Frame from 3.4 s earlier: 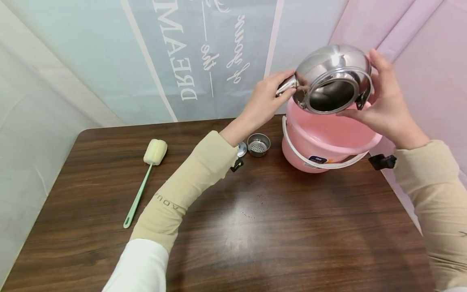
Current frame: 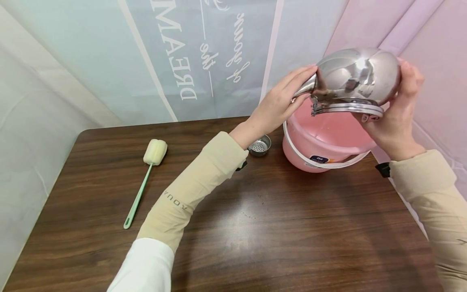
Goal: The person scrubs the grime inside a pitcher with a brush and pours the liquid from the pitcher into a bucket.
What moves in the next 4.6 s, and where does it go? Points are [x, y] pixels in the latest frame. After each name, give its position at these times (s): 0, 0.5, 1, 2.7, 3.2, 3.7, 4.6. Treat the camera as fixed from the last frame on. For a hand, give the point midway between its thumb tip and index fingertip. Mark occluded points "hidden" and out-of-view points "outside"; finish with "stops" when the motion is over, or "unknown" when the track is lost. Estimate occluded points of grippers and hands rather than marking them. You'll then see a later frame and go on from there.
stainless steel pitcher: [355, 80] [361, 82] [364, 88] [357, 81] [353, 78] [346, 81] [325, 93]
left hand: [318, 78] [322, 80] [323, 84] [317, 80] [314, 76] [308, 78] [288, 87]

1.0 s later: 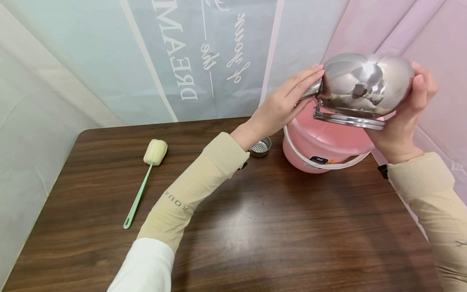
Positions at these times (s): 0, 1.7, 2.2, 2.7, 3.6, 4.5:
stainless steel pitcher: [364, 88] [358, 81] [354, 78] [346, 81] [325, 92] [306, 108]
left hand: [324, 83] [318, 79] [314, 76] [308, 77] [289, 87] [272, 101]

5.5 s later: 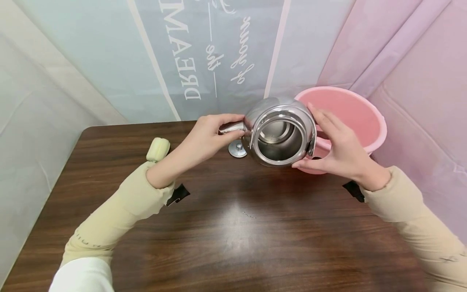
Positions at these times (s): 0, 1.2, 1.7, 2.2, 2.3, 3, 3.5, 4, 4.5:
stainless steel pitcher: [279, 131] [250, 150] [240, 158] [232, 168] [231, 170] [226, 186] [223, 192] [223, 194] hidden
left hand: [249, 125] [220, 149] [211, 158] [205, 168] [204, 170] [200, 186] [201, 191] [202, 193] unknown
right hand: [306, 136] [276, 151] [264, 157] [254, 166] [253, 168] [245, 182] [243, 187] [242, 190] unknown

